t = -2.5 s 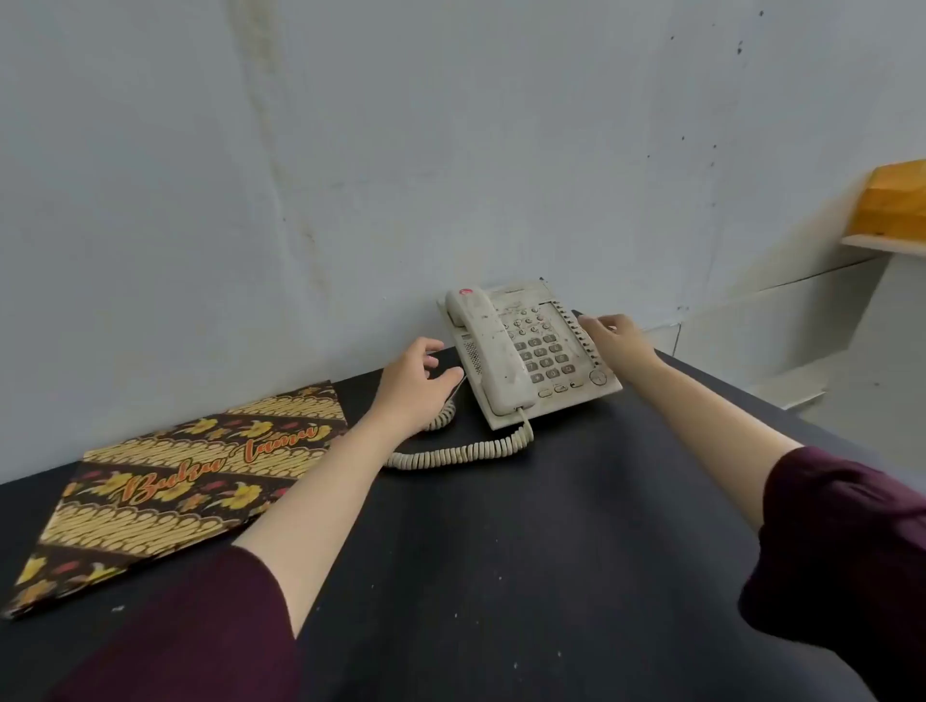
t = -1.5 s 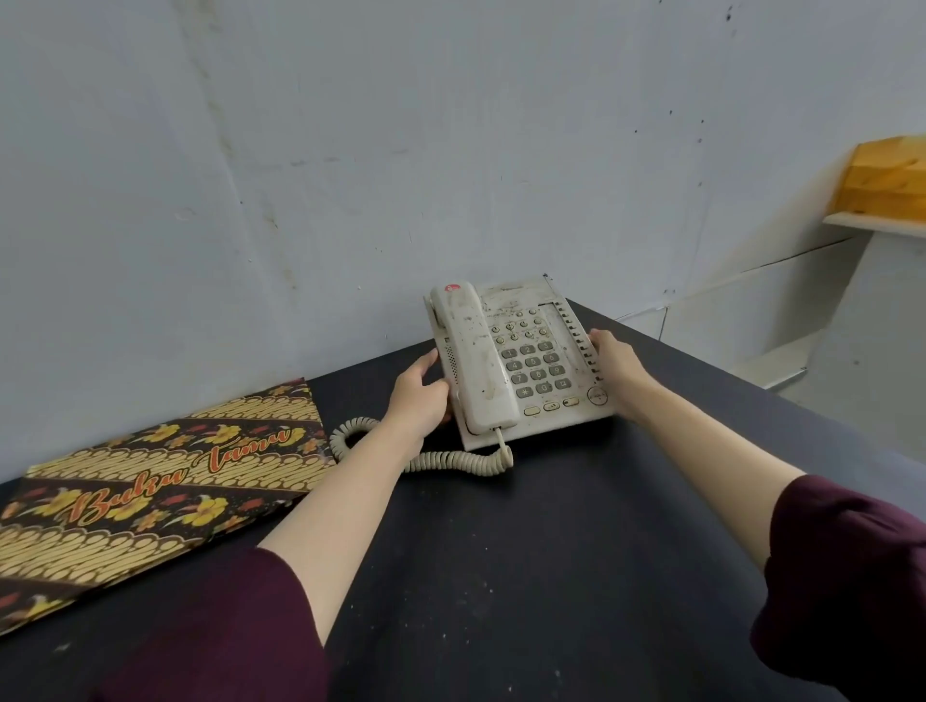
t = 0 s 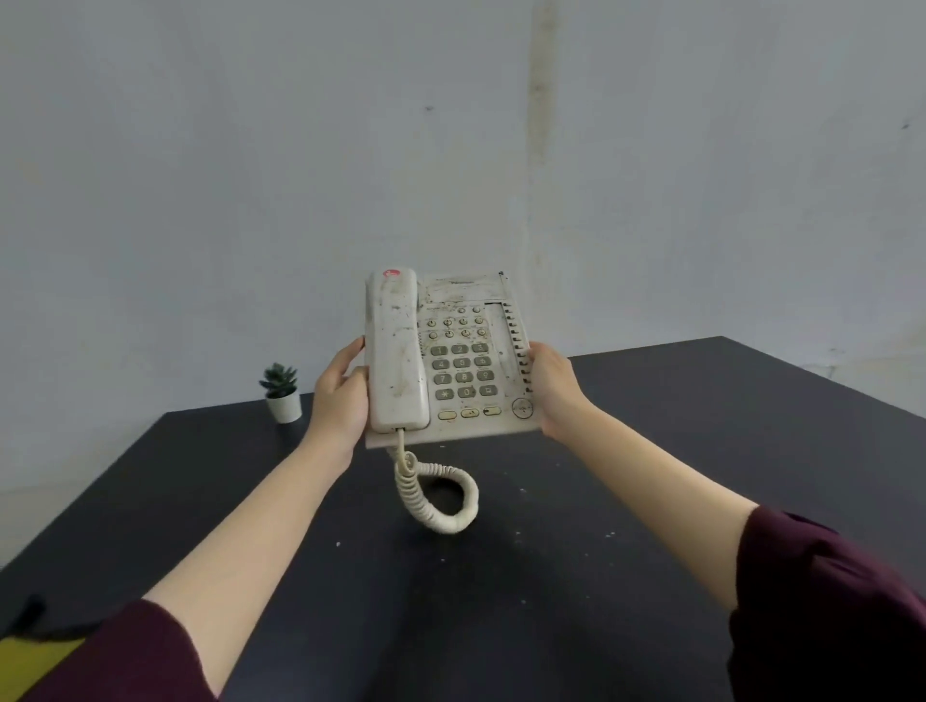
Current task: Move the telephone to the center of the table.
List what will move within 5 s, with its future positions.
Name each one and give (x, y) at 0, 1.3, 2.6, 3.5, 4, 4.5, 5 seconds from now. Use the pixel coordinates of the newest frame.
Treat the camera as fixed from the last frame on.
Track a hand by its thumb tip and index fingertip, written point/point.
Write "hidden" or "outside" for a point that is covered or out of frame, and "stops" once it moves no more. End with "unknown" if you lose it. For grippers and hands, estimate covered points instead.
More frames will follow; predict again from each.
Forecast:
off-white telephone base with keypad: (453, 355) (468, 427) (450, 428) (460, 463) (464, 466) (467, 476) (467, 480)
off-white corded telephone handset: (395, 349) (405, 432) (398, 430) (403, 463) (405, 467) (405, 478) (401, 487)
left hand: (367, 363)/(369, 335) (378, 457)/(381, 420) (383, 445)/(384, 415) (381, 480)/(385, 446) (379, 474)/(370, 450) (381, 487)/(374, 463) (368, 505)/(366, 494)
right hand: (535, 360)/(507, 362) (552, 420)/(517, 409) (517, 416)/(494, 409) (534, 457)/(507, 447) (525, 430)/(502, 443) (535, 444)/(511, 434) (545, 434)/(535, 416)

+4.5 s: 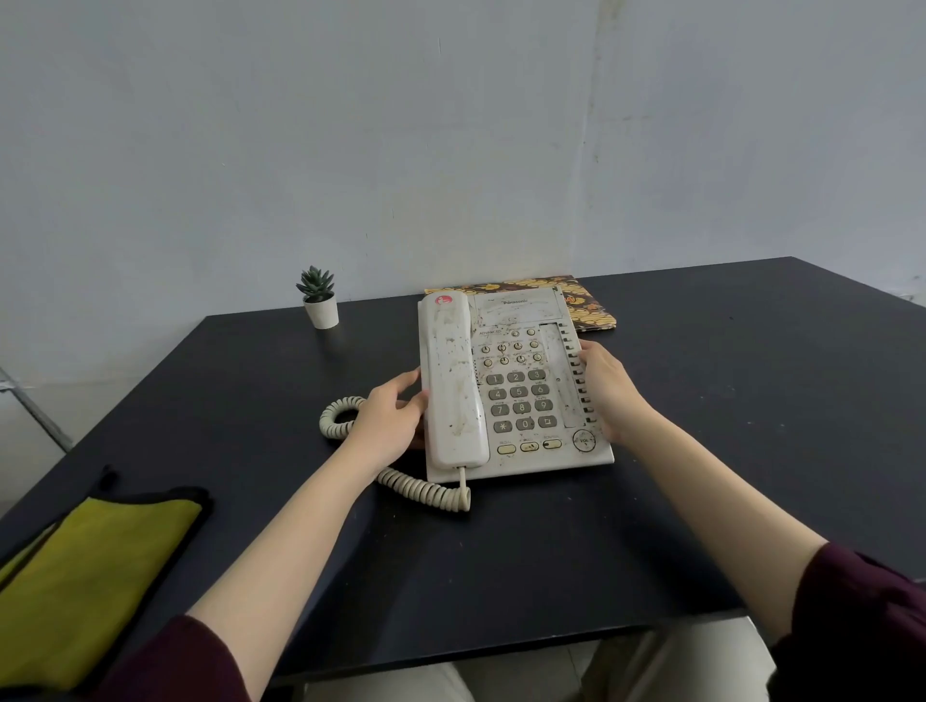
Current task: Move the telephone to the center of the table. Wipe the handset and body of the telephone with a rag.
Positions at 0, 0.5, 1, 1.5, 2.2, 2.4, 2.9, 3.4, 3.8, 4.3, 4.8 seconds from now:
yellow-green rag with black trim: (87, 582) (87, 582) (87, 582) (87, 582) (202, 453) (251, 396) (394, 320) (448, 306) (481, 278) (443, 283) (462, 326)
left hand: (428, 385)/(418, 364) (416, 402)/(412, 393) (312, 394)/(318, 381) (93, 518)/(86, 490) (162, 405)/(173, 387) (234, 352)/(250, 346) (364, 277)/(395, 280) (419, 246)/(435, 248) (417, 268)/(428, 265) (422, 334)/(424, 312) (420, 337)/(429, 318)
right hand: (588, 351)/(561, 342) (602, 340)/(591, 322) (370, 352)/(361, 339) (137, 523)/(203, 496) (189, 397)/(188, 397) (234, 341)/(224, 352) (373, 287)/(406, 277) (442, 269)/(423, 301) (470, 257)/(457, 244) (430, 282)/(427, 266) (453, 325)/(418, 305)

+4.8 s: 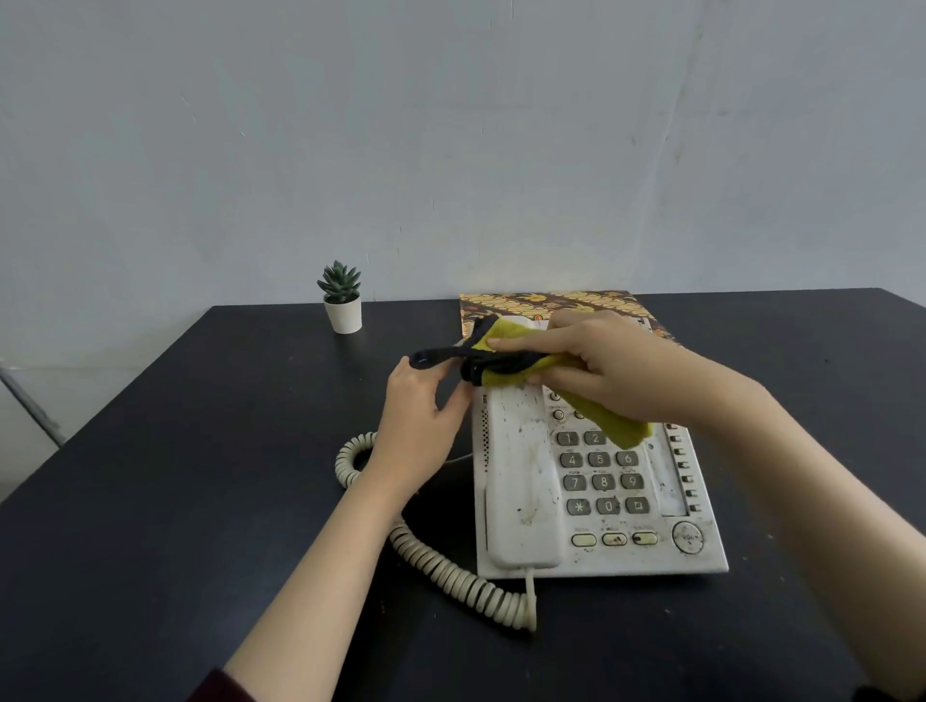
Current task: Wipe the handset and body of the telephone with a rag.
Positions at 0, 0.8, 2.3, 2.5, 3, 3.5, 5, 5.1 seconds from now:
yellow-green rag with black trim: (538, 368) (534, 395) (534, 357) (540, 415) (559, 349) (583, 457) (580, 618) (576, 533)
left hand: (474, 370)/(488, 347) (469, 379)/(488, 358) (477, 378)/(480, 346) (464, 388)/(477, 353) (479, 382)/(477, 338) (474, 388)/(477, 342) (503, 384)/(481, 337) (500, 382)/(481, 336)
right hand: (524, 362)/(480, 333) (549, 377)/(477, 357) (541, 333)/(486, 302) (557, 384)/(480, 361) (553, 317)/(512, 283) (569, 416)/(506, 399) (580, 522)/(496, 496) (598, 476)/(515, 429)

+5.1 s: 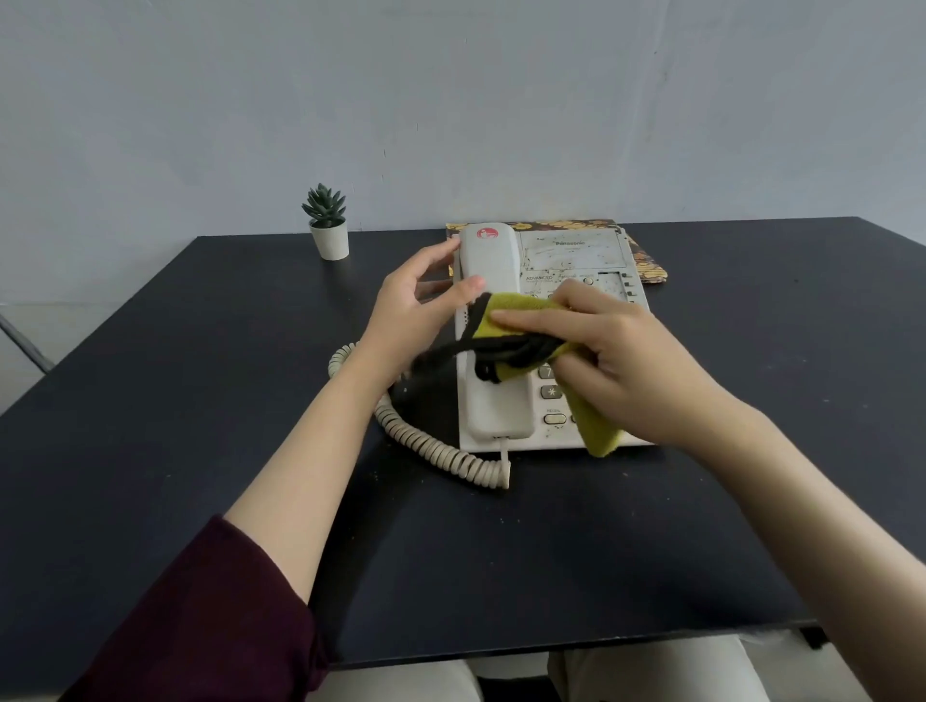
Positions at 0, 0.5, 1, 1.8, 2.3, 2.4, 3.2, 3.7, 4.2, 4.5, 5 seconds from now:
yellow-green rag with black trim: (532, 344) (561, 476) (553, 455) (510, 462) (540, 347) (551, 380) (603, 438) (564, 212) (478, 249) (477, 331) (505, 433)
left hand: (480, 281)/(463, 241) (480, 281)/(465, 239) (480, 283)/(464, 241) (478, 280)/(463, 239) (476, 283)/(463, 242) (476, 281)/(464, 239) (477, 280)/(465, 239) (445, 262)/(457, 234) (395, 245)/(381, 219) (417, 246)/(406, 216) (482, 282)/(451, 219)
right hand: (564, 343)/(492, 310) (557, 452)/(501, 469) (558, 434)/(482, 431) (499, 440)/(444, 442) (550, 350)/(490, 313) (560, 376)/(493, 350) (590, 417)/(578, 442) (560, 170)/(550, 189) (476, 238)/(444, 234) (472, 326)/(455, 332) (502, 414)/(467, 425)

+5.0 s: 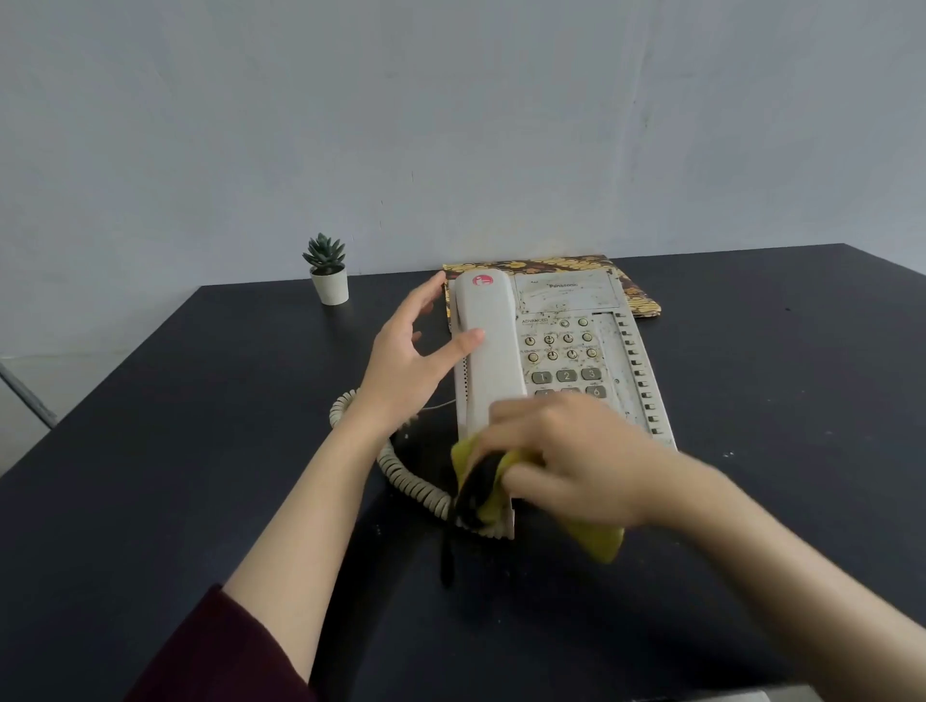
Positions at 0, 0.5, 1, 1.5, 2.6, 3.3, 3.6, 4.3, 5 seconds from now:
yellow-green rag with black trim: (506, 485) (531, 311) (528, 365) (576, 528) (565, 461) (564, 456) (552, 280) (476, 320) (515, 491)
left hand: (479, 329)/(447, 269) (481, 329)/(460, 282) (475, 334)/(473, 290) (471, 334)/(457, 285) (480, 341)/(455, 288) (475, 328)/(457, 288) (445, 317)/(441, 281) (408, 305)/(415, 278) (450, 305)/(454, 296)
right hand: (503, 466)/(469, 476) (530, 281)/(517, 276) (523, 362)/(491, 293) (554, 503)/(523, 492) (577, 464)/(510, 429) (547, 433)/(498, 440) (546, 253)/(533, 268) (478, 314)/(438, 311) (523, 506)/(463, 487)

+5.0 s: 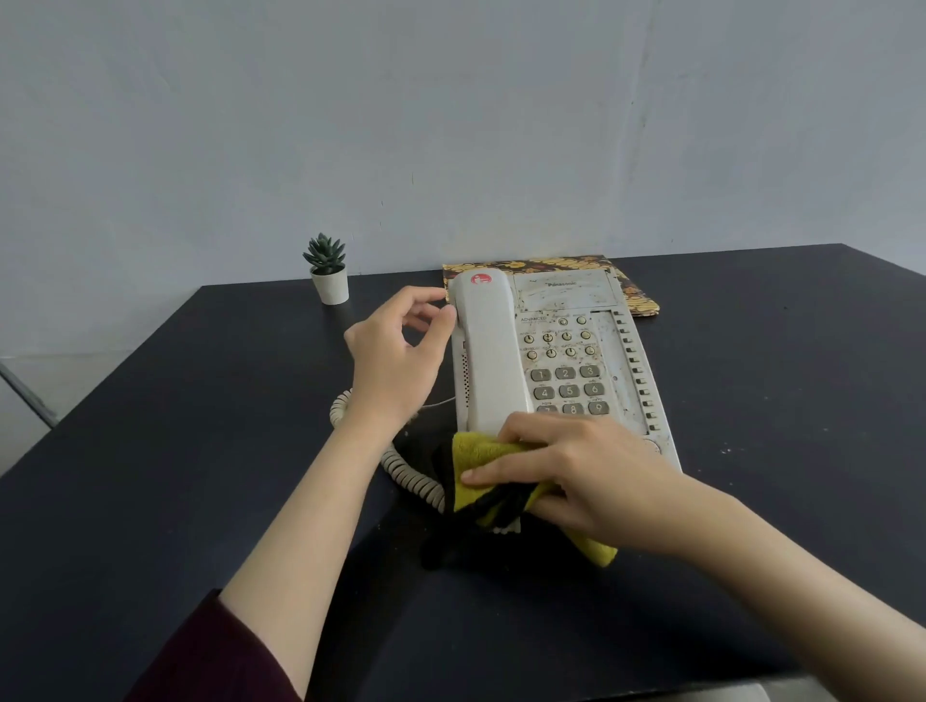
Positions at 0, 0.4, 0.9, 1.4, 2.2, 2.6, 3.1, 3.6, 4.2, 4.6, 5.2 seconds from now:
off-white corded telephone handset: (492, 371) (492, 371) (494, 369) (471, 322) (470, 321) (490, 327) (508, 357) (520, 364) (501, 360) (501, 349) (506, 328)
yellow-green rag with black trim: (514, 486) (593, 383) (594, 306) (614, 296) (612, 297) (648, 265) (571, 305) (596, 297) (561, 302) (614, 297) (633, 323)
left hand: (449, 302)/(454, 294) (512, 322)/(470, 288) (543, 356)/(476, 289) (507, 310)/(451, 263) (462, 293)/(516, 293) (476, 311)/(530, 323) (495, 335)/(533, 358) (513, 342)/(545, 369) (497, 330)/(532, 361) (510, 335)/(541, 329) (507, 322)/(530, 309)
right hand: (522, 501)/(462, 482) (585, 369)/(528, 349) (603, 281)/(575, 251) (620, 270)/(600, 247) (616, 269)/(599, 249) (658, 240)/(635, 254) (578, 301)/(562, 242) (607, 282)/(588, 227) (598, 307)/(542, 277) (631, 275)/(595, 248) (611, 295)/(603, 308)

